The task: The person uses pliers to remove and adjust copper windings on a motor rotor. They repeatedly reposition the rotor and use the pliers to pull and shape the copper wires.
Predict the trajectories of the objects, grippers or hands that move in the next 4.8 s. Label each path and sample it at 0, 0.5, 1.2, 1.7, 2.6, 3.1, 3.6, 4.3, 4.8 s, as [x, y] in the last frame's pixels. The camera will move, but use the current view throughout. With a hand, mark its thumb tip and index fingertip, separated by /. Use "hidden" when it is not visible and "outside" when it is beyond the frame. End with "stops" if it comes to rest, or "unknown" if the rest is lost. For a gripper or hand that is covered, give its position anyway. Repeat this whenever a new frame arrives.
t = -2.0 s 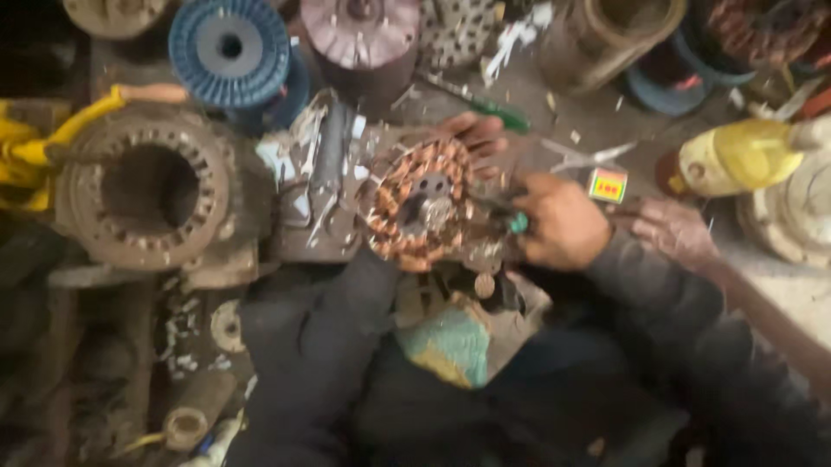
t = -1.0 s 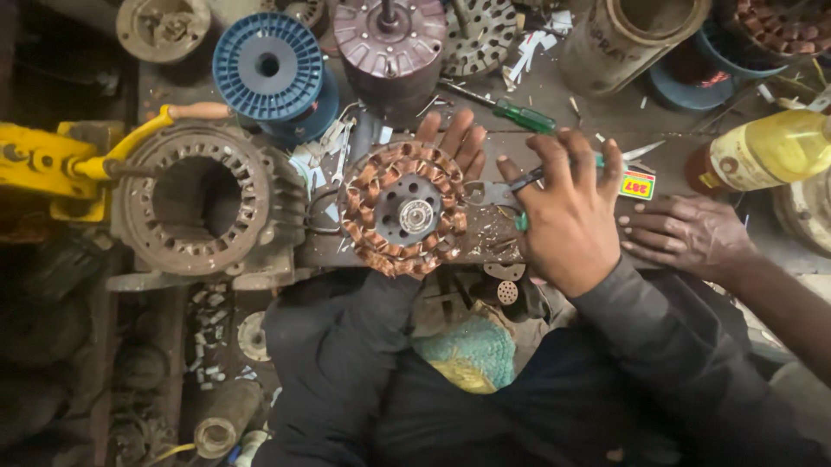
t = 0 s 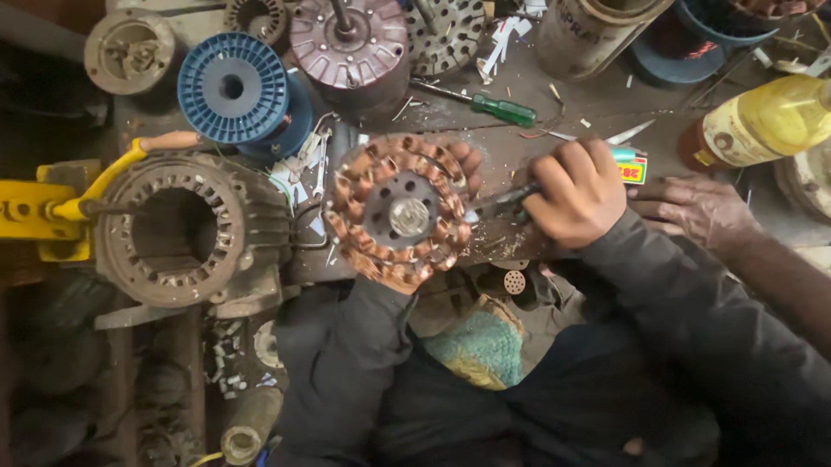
round motor rotor with copper windings: [399, 211] [380, 198] [402, 236] [386, 188] [393, 239] [378, 223] [378, 248] [392, 215] [384, 199]
pliers with teal handles: [506, 200] [525, 160] [499, 217] [472, 233] [486, 240] [481, 215] [481, 280] [486, 226] [482, 232]
left hand: [374, 163]/[455, 147] [355, 161]/[409, 119] [410, 174]/[465, 154] [352, 164]/[382, 126] [381, 188]/[422, 154] [364, 187]/[399, 156] [350, 198]/[416, 194] [367, 161]/[421, 140] [355, 157]/[397, 117]
right hand: [540, 213]/[543, 191] [533, 189]/[506, 148] [521, 249]/[509, 225] [486, 264]/[483, 242] [505, 267]/[497, 241] [500, 250]/[500, 228] [508, 324]/[477, 324] [506, 251]/[505, 228] [508, 262]/[496, 239]

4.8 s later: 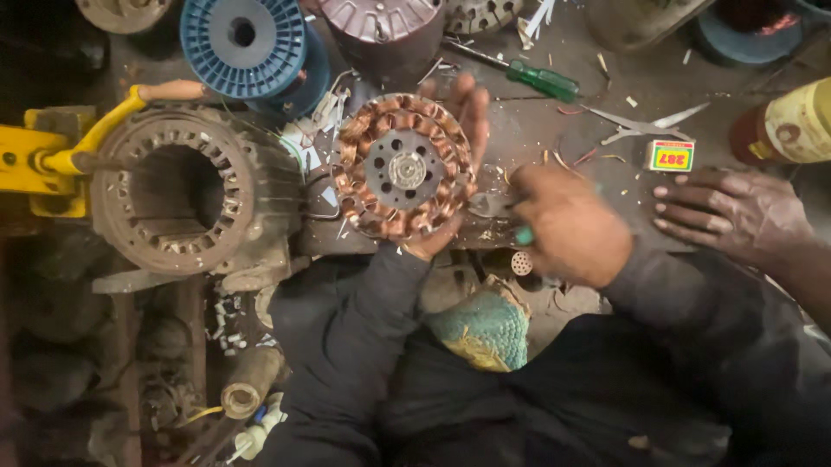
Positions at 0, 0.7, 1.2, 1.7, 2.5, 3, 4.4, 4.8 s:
round motor rotor with copper windings: [404, 167] [429, 198] [422, 165] [436, 192] [440, 208] [456, 208] [456, 169] [473, 196]
pliers with teal handles: [505, 210] [523, 218] [547, 153] [544, 165] [558, 171] [541, 199] [566, 158] [550, 201]
left hand: [374, 118]/[424, 75] [418, 150]/[480, 131] [418, 130]/[464, 100] [452, 153]/[501, 124] [439, 130]/[516, 138] [456, 147]/[500, 161] [455, 140]/[502, 112] [464, 162]/[511, 131]
right hand: [530, 244]/[519, 218] [540, 251]/[527, 234] [557, 181]/[552, 159] [555, 184]/[543, 152] [581, 177]/[589, 158] [554, 225]/[553, 197] [568, 192]/[572, 172] [562, 224]/[560, 200]

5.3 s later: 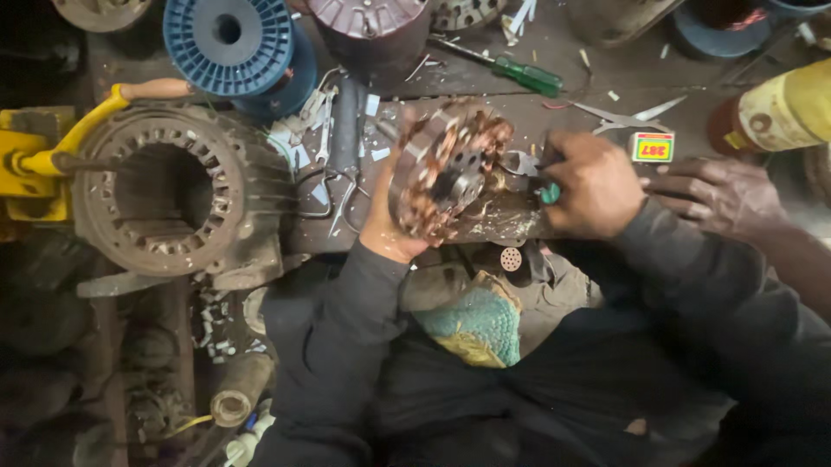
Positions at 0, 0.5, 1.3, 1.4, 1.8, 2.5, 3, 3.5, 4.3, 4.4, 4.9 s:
round motor rotor with copper windings: [447, 170] [457, 169] [453, 163] [445, 161] [453, 167] [471, 172] [463, 170] [462, 174] [460, 176] [460, 175] [468, 131]
pliers with teal handles: [536, 171] [543, 198] [550, 182] [545, 179] [604, 140] [557, 178] [563, 162] [540, 232] [523, 234] [525, 238] [601, 155]
left hand: [405, 135]/[442, 111] [408, 134]/[423, 107] [438, 116]/[425, 103] [434, 112]/[426, 103] [451, 121]/[435, 102] [489, 152]/[466, 126] [473, 129]/[458, 107] [483, 154]/[480, 122] [493, 156]/[483, 124] [490, 159]/[483, 127] [506, 77]/[495, 61]
right hand: [546, 200]/[545, 175] [542, 229]/[545, 223] [574, 205]/[585, 192] [577, 195]/[584, 179] [604, 171]/[594, 150] [569, 207]/[574, 193] [581, 177]/[587, 167] [548, 276]/[532, 269] [529, 276]/[514, 268] [535, 278]/[522, 258] [624, 176]/[608, 142]

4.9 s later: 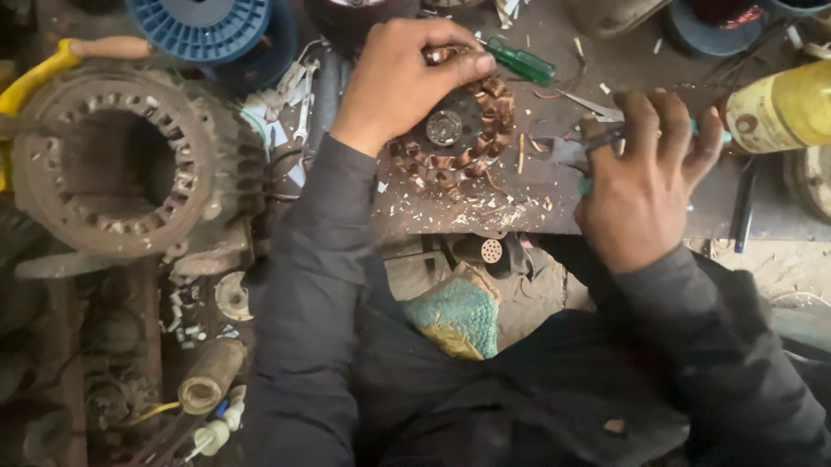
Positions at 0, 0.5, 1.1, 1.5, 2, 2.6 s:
round motor rotor with copper windings: [448, 121] [443, 127] [461, 153] [464, 155] [445, 148] [465, 159]
pliers with teal handles: [582, 150] [549, 143] [548, 177] [536, 192] [529, 196] [537, 220]
left hand: [488, 65]/[477, 47] [491, 83]/[478, 62] [510, 142]/[497, 109] [511, 156]/[498, 122] [486, 141]/[478, 108] [509, 157]/[499, 117]
right hand: [604, 172]/[590, 137] [573, 149]/[569, 124] [559, 183]/[564, 180] [556, 210]/[555, 194] [546, 223]/[526, 228] [533, 258]/[537, 251]

